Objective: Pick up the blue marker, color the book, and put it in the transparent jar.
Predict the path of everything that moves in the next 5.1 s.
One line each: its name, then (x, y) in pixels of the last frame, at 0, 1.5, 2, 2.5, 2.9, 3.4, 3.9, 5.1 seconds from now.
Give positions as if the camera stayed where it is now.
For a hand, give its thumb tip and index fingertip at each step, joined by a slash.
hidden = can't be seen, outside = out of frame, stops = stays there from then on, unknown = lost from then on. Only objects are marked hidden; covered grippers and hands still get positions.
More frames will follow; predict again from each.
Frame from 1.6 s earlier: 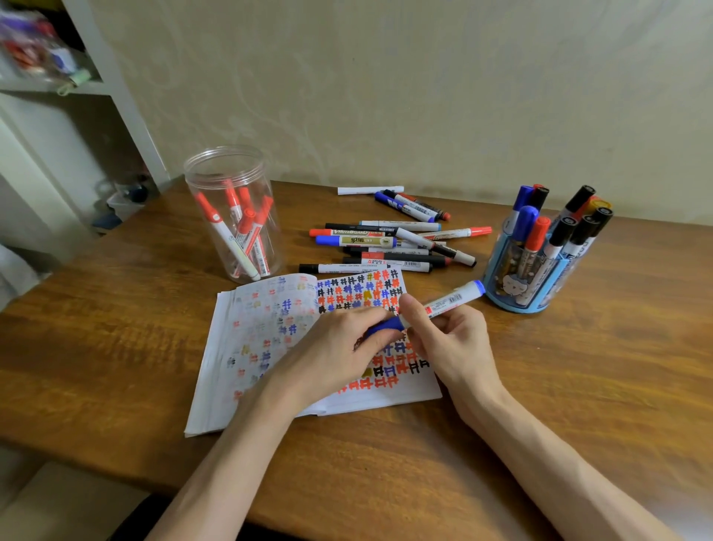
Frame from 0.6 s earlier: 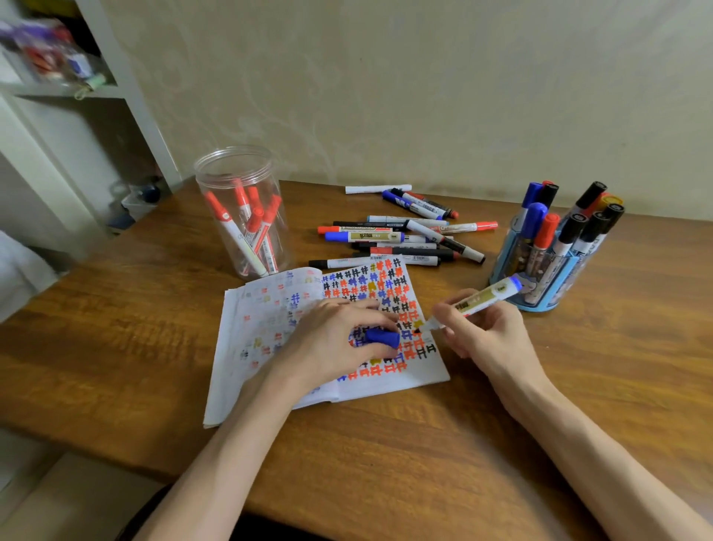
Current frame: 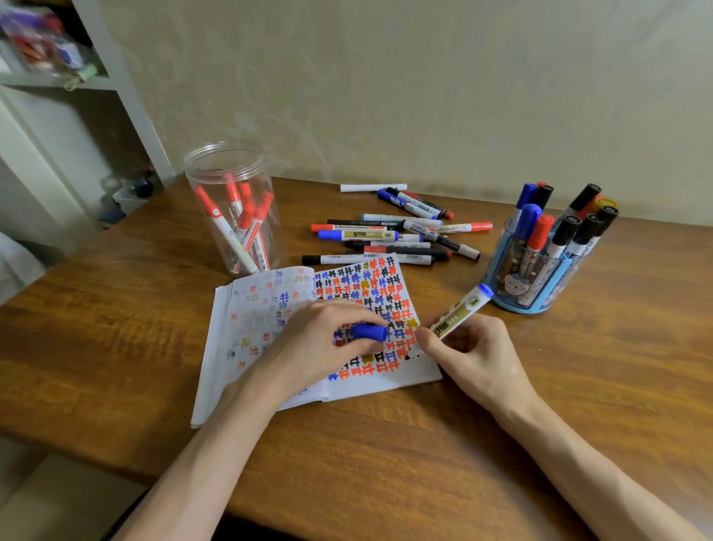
blue-capped white marker: (457, 315) (449, 321) (453, 316) (440, 273) (399, 296) (397, 297) (396, 300) (210, 129)
left hand: (378, 345)/(387, 320) (381, 344)/(385, 318) (383, 344)/(386, 317) (378, 330)/(379, 304) (369, 323)/(374, 309) (362, 314)/(365, 309) (358, 314)/(365, 309) (198, 80)/(181, 53)
right hand: (418, 330)/(420, 334) (411, 338)/(414, 341) (415, 333)/(419, 339) (405, 283)/(407, 282) (391, 289)/(388, 316) (388, 292)/(386, 320) (384, 296)/(383, 329) (356, 285)/(352, 265)

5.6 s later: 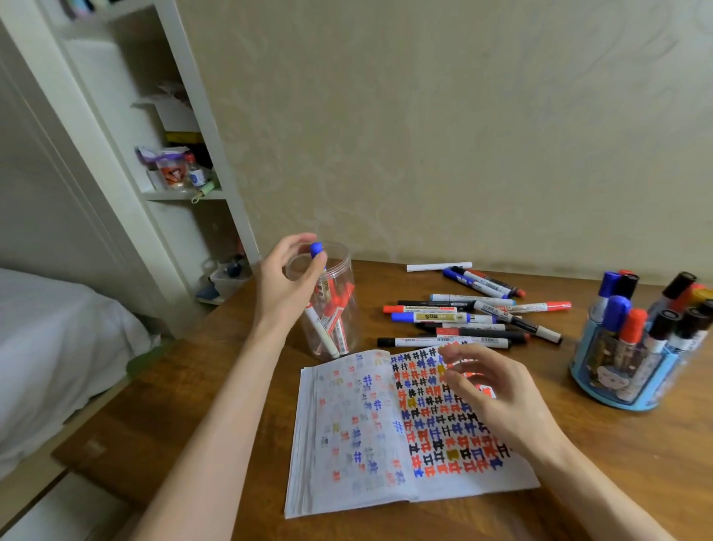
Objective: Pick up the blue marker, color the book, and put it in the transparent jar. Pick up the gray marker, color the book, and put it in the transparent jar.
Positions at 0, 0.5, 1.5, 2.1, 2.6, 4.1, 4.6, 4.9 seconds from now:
blue-capped white marker: (321, 284) (317, 286) (324, 323) stops
gray whiteboard marker with black cap: (421, 341) (421, 341) (425, 339) (506, 362) (549, 401) (569, 422) stops
left hand: (323, 255)/(316, 237) (308, 251)/(310, 238) (404, 338)/(406, 325) (467, 384)/(470, 377) (490, 419)/(497, 427) (471, 418)/(476, 413) (468, 418)/(472, 409) (469, 419)/(470, 411)
right hand: (446, 374)/(441, 353) (449, 373)/(444, 354) (474, 372)/(469, 355) (495, 354)/(492, 373) (519, 398)/(514, 421) (530, 424)/(525, 435) (524, 422)/(522, 434) (520, 427)/(519, 440)

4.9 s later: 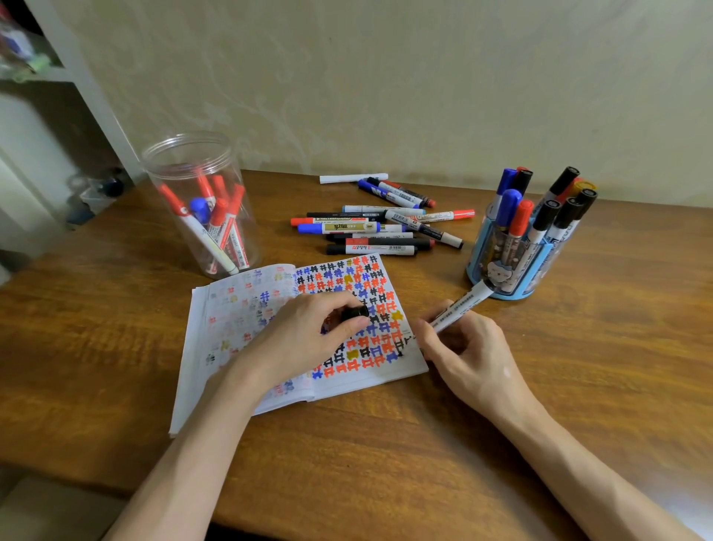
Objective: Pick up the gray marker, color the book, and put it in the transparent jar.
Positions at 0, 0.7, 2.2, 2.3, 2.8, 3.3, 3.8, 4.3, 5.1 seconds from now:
gray whiteboard marker with black cap: (457, 310) (460, 311) (423, 296) (426, 295) (425, 302) (339, 253) (158, 102) (135, 92) (211, 157)
left hand: (369, 320)/(372, 313) (369, 323)/(374, 307) (368, 314)/(379, 294) (367, 313)/(380, 292) (360, 309)/(380, 288) (308, 244)/(311, 234) (107, 49)/(99, 22) (72, 52)/(44, 19) (192, 119)/(170, 84)
right hand: (415, 321)/(413, 333) (425, 313)/(423, 329) (414, 292)/(398, 303) (415, 293)/(399, 305) (408, 301)/(394, 297) (408, 281)/(427, 229) (312, 271)/(316, 225) (322, 269)/(328, 226) (329, 270)/(333, 229)

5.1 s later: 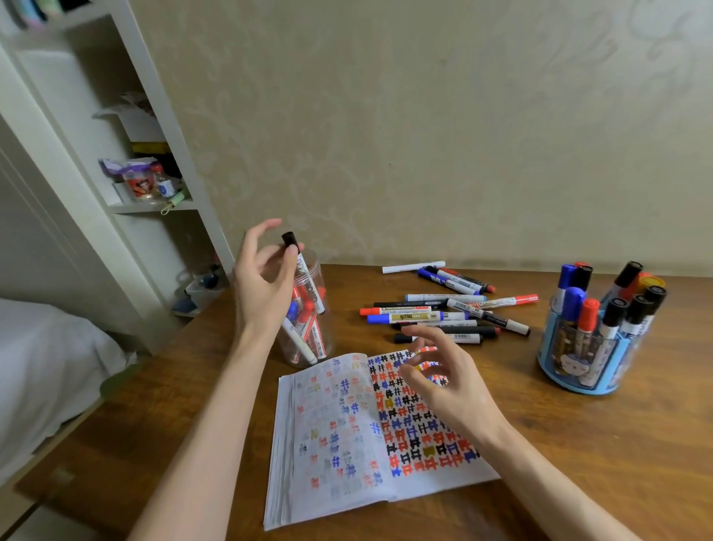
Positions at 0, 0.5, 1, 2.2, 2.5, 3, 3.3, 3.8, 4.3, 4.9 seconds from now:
gray whiteboard marker with black cap: (304, 273) (320, 318) stops
gray marker with black cap: (448, 338) (448, 338) (437, 338) (512, 395) (508, 389) (545, 396) (539, 406) stops
left hand: (294, 249)/(281, 227) (296, 285)/(302, 274) (416, 344)/(412, 323) (462, 410)/(466, 429) (474, 419)/(476, 421) (459, 416)/(462, 424) (465, 425)/(471, 424) (462, 423)/(468, 420) (455, 415)/(465, 398) (450, 411)/(466, 387)
right hand: (401, 364)/(403, 327) (411, 361)/(413, 328) (456, 353)/(460, 325) (481, 389)/(482, 418) (484, 381)/(479, 403) (511, 397)/(513, 421) (504, 412)/(507, 425) (505, 412)/(505, 423) (507, 410)/(510, 424) (506, 409)/(510, 428)

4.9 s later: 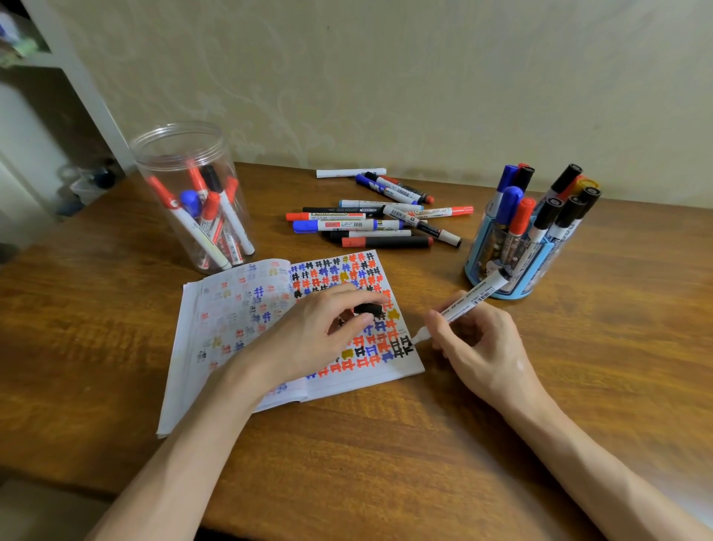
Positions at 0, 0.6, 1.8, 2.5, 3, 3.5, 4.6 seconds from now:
gray marker with black cap: (462, 305) (451, 255) (405, 279) (310, 231) (126, 68) (146, 129) (185, 207)
left hand: (373, 314)/(391, 291) (358, 296)/(360, 278) (349, 293)/(353, 285) (277, 206)/(281, 196) (68, 16)/outside (128, 94)/(119, 58) (314, 238)/(310, 212)
right hand: (428, 310)/(429, 329) (418, 253)/(415, 254) (383, 283)/(376, 277) (372, 277)/(379, 239) (332, 282)/(327, 261) (333, 280)/(328, 264) (382, 267)/(379, 251)

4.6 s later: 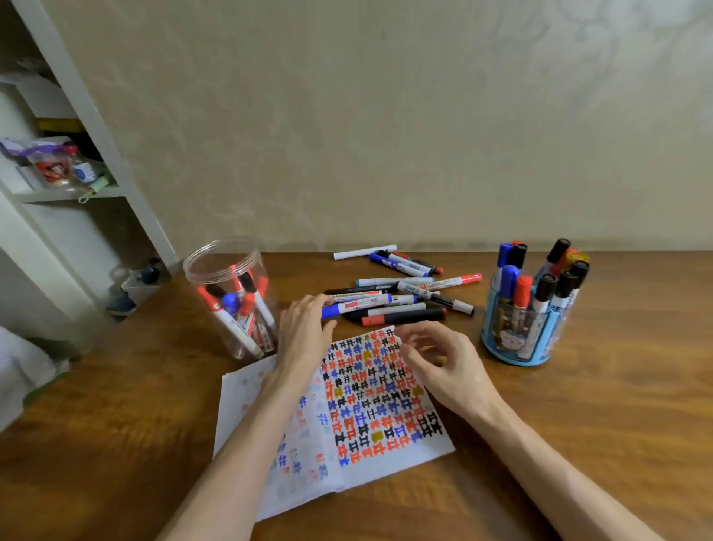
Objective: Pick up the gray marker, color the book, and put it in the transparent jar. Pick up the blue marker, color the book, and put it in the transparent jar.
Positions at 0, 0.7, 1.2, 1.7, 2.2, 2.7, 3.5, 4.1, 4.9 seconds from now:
blue-capped white marker: (356, 305) (403, 345) (405, 350) (389, 370) (433, 349) (410, 369) (379, 427) (383, 423) (385, 422)
left hand: (336, 319)/(331, 295) (386, 373)/(377, 344) (373, 369)/(377, 385) (354, 385)/(360, 418) (365, 386)/(371, 401) (341, 410)/(347, 388) (337, 415)/(342, 387) (336, 416)/(341, 387) (335, 412)/(339, 381)
right hand: (401, 345)/(396, 331) (397, 331)/(393, 351) (387, 339)/(395, 373) (372, 357)/(372, 381) (414, 333)/(409, 361) (367, 381)/(377, 387) (334, 438)/(343, 444) (342, 439)/(353, 452) (346, 430)/(356, 448)

